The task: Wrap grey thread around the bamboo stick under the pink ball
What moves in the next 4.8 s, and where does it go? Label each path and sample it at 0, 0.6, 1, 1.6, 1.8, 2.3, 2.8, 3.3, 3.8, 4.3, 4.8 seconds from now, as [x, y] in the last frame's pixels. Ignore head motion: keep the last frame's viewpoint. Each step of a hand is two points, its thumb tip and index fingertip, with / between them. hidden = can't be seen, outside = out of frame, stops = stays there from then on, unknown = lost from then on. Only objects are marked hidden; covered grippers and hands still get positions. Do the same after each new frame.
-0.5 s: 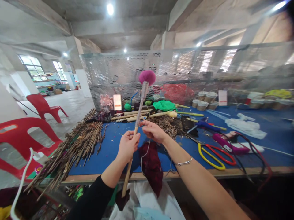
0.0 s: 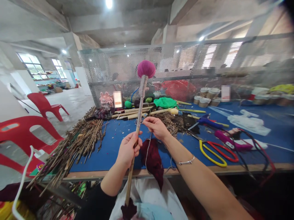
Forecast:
left hand: [139, 133]/[140, 133] [141, 134]/[136, 136] [141, 136]/[141, 137] [141, 136]/[138, 136] [139, 135]/[140, 135] [140, 137]/[143, 137] [141, 137]/[142, 136] [142, 138]/[140, 140] [144, 142]/[142, 143] [141, 139]/[143, 140] [139, 139]/[139, 141]
right hand: [144, 123]/[143, 124] [142, 133]/[142, 133] [142, 131]/[142, 131] [142, 129]/[144, 129] [143, 128]/[145, 128] [144, 126]/[146, 127] [142, 128]/[144, 129] [141, 130]/[139, 124] [143, 126]/[138, 126] [143, 125]/[140, 126] [140, 132]/[141, 132]

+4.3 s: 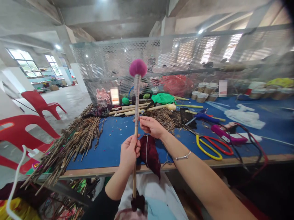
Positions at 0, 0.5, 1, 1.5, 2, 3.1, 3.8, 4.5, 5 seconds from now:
bamboo stick with pink ball: [136, 127] [133, 128] [123, 124] [121, 126] [133, 129] [140, 126] [140, 125] [133, 135] [132, 137]
left hand: [138, 135]/[140, 137] [136, 135]/[136, 138] [125, 133]/[127, 134] [123, 134]/[126, 135] [135, 137]/[137, 135] [140, 132]/[135, 129] [142, 136]/[140, 138] [132, 135]/[135, 138] [135, 136]/[137, 139]
right hand: [140, 121]/[137, 122] [137, 128]/[138, 128] [145, 134]/[147, 136] [172, 146]/[166, 127] [133, 135]/[135, 135] [140, 122]/[140, 121] [138, 121]/[138, 124] [136, 131]/[139, 132] [136, 133]/[137, 132]

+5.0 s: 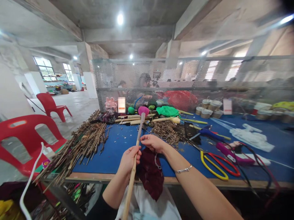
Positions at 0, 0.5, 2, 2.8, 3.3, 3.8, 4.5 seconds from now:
bamboo stick with pink ball: [137, 145] [144, 138] [135, 145] [135, 145] [137, 143] [143, 140] [136, 143]
left hand: [140, 145]/[141, 148] [149, 146]/[151, 149] [123, 121]/[127, 128] [121, 120]/[124, 131] [133, 119]/[140, 124] unknown
right hand: [141, 142]/[141, 141] [145, 136]/[141, 132] [139, 142]/[141, 146] [139, 145]/[138, 153] [141, 149]/[137, 149] [143, 138]/[143, 139] [143, 145]/[139, 140]

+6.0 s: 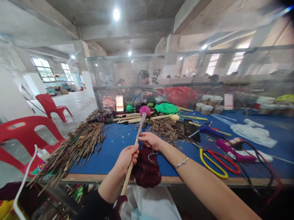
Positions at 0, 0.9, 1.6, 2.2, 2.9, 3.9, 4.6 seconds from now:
bamboo stick with pink ball: [136, 144] [139, 143] [138, 141] [138, 146] [155, 160] [156, 152] [156, 146]
left hand: [137, 143]/[137, 148] [140, 145]/[140, 148] [141, 149]/[137, 149] [132, 168]/[133, 166] [135, 170]/[139, 176] [138, 163]/[142, 165] [134, 158]/[137, 157]
right hand: [137, 138]/[140, 138] [137, 136]/[142, 138] [136, 135]/[140, 136] [129, 159]/[130, 157] [139, 170]/[137, 169] [144, 159]/[142, 157] [142, 152]/[141, 152]

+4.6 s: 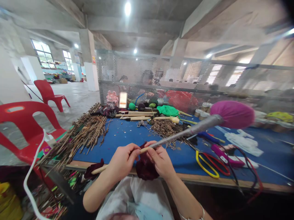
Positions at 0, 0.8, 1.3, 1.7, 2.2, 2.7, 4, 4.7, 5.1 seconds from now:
bamboo stick with pink ball: [161, 142] [155, 116] [161, 118] [160, 121] [158, 123] [153, 118] [156, 121] [132, 108] [130, 108]
left hand: [139, 151]/[142, 151] [145, 122]/[147, 119] [144, 127]/[145, 125] [143, 127]/[144, 127] [141, 127]/[142, 129] [145, 123]/[145, 123] [146, 127]/[150, 121] [128, 113]/[129, 108] [126, 113]/[127, 108]
right hand: [148, 147]/[146, 147] [150, 116]/[148, 119] [151, 121]/[147, 123] [148, 121]/[147, 124] [146, 123]/[144, 125] [151, 117]/[151, 124] [150, 122]/[150, 131] [170, 148]/[169, 151] unknown

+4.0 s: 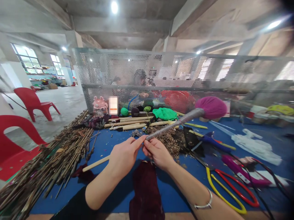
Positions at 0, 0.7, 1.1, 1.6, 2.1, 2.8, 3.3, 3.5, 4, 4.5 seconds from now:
bamboo stick with pink ball: [152, 136] [119, 119] [118, 118] [119, 120] [114, 116] [114, 115] [115, 116] [116, 118] [144, 122] [167, 163]
bundle of grey thread: [137, 133] [137, 133] [137, 133] [142, 147] [132, 109] [133, 127] [136, 130] [136, 129] [138, 119] [140, 132]
left hand: [138, 146]/[143, 136] [114, 127]/[116, 119] [113, 127]/[114, 119] [114, 128]/[116, 120] [108, 126]/[109, 117] [107, 125]/[108, 116] [109, 126]/[110, 117] [111, 126]/[113, 118] [129, 134]/[135, 128] [141, 178]/[150, 172]
right hand: [144, 139]/[144, 150] [175, 184]/[173, 187] unknown

